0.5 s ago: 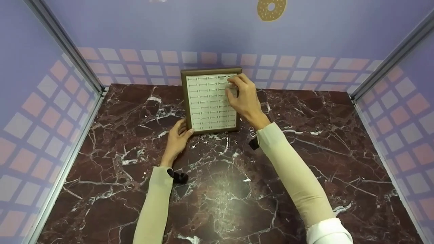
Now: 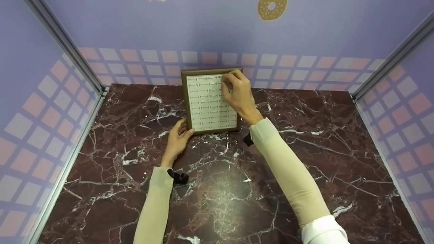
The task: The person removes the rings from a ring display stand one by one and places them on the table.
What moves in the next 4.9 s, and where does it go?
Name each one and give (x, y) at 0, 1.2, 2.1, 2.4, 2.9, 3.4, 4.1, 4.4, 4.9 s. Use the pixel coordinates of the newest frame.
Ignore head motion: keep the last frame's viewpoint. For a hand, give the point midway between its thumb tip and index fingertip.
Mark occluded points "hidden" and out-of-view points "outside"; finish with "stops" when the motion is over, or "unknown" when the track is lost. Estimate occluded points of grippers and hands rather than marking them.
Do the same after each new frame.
small silver ring: (221, 77) (220, 76) (225, 79) (229, 83) (236, 92) (246, 103) (257, 114) (260, 119) (264, 126)
right hand: (220, 78) (220, 75) (225, 78) (229, 82) (236, 91) (246, 102) (257, 114) (259, 119) (264, 126)

